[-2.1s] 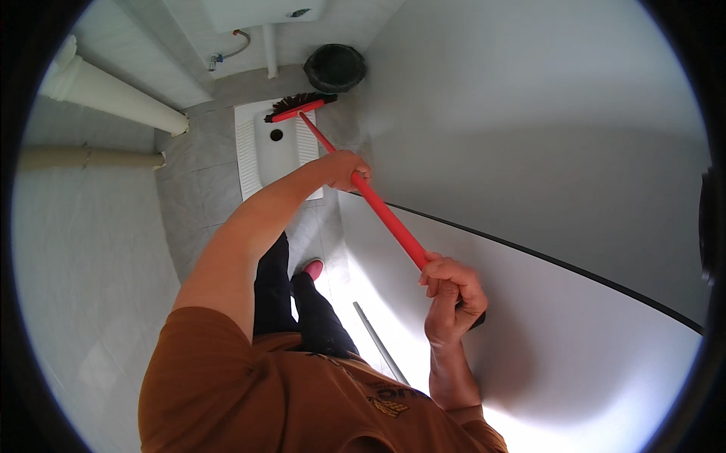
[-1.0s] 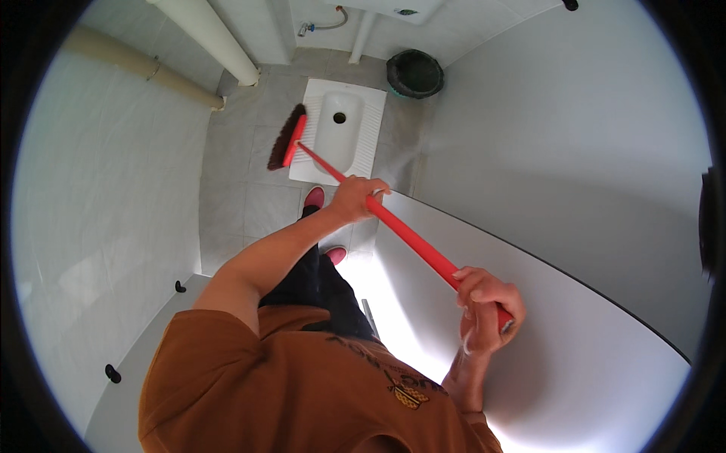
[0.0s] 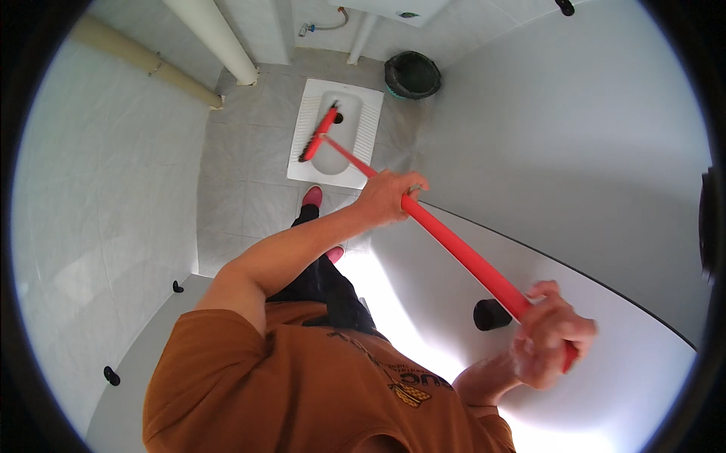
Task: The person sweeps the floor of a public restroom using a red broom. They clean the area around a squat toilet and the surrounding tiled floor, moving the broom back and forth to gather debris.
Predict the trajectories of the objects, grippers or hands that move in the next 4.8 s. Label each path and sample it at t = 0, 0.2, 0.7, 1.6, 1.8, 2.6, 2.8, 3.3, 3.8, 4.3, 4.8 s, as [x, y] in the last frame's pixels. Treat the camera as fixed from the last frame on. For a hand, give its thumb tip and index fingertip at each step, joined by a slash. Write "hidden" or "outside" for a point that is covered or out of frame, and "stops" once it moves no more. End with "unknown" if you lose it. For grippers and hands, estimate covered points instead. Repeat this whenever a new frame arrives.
red broom: [415, 211] [362, 224] [429, 183] [437, 131] [447, 133] [462, 132] [463, 132] [467, 134] [465, 132] [477, 121] [463, 99]
left hand: [411, 197]/[417, 189] [361, 210]/[365, 202] [429, 176]/[434, 167] outside outside outside outside outside outside outside outside
right hand: [543, 322]/[537, 333] [511, 294]/[506, 296] [534, 287]/[532, 284] [489, 191]/[483, 187] [503, 194]/[497, 192] [522, 190]/[518, 189] [524, 182]/[523, 181] [528, 181]/[527, 179] [531, 180]/[530, 179] [542, 171]/[541, 164] [521, 153]/[520, 144]

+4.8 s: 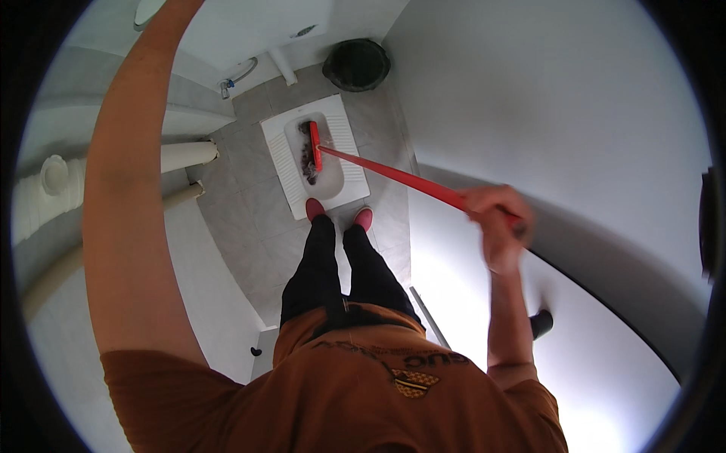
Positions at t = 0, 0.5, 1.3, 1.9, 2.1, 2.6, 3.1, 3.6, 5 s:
red broom: [403, 178] [383, 173] [360, 174] [399, 189] [374, 185] [328, 179] [378, 173] [412, 193] [304, 225]
left hand: outside outside outside [419, 173]/[419, 165] [391, 165]/[392, 160] [344, 141]/[346, 136] [400, 146]/[399, 137] [431, 179]/[435, 173] [316, 202]/[318, 194]
right hand: [491, 215]/[485, 216] [463, 205]/[454, 203] [446, 198]/[439, 202] [533, 395]/[541, 415] [534, 318]/[532, 344] [409, 347]/[399, 366] [445, 363]/[445, 376] [505, 407]/[497, 413] [444, 307]/[432, 313]

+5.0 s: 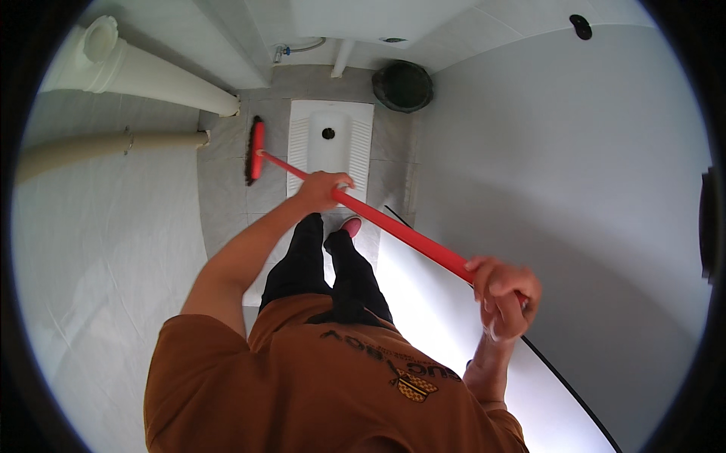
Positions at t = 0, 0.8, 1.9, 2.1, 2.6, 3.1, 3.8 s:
red broom: [361, 208] [355, 219] [329, 291] [330, 289] [349, 288] [397, 256] [393, 226]
left hand: [350, 193]/[355, 186] [351, 205]/[356, 197] [320, 256]/[320, 250] [317, 259]/[316, 252] [332, 252]/[331, 245] [392, 212]/[392, 202] [390, 186]/[395, 178]
right hand: [505, 293]/[503, 293] [487, 312]/[477, 325] [469, 317]/[466, 325] [414, 332]/[406, 337] [485, 339]/[475, 344] [525, 362]/[516, 378] [530, 354]/[521, 369]

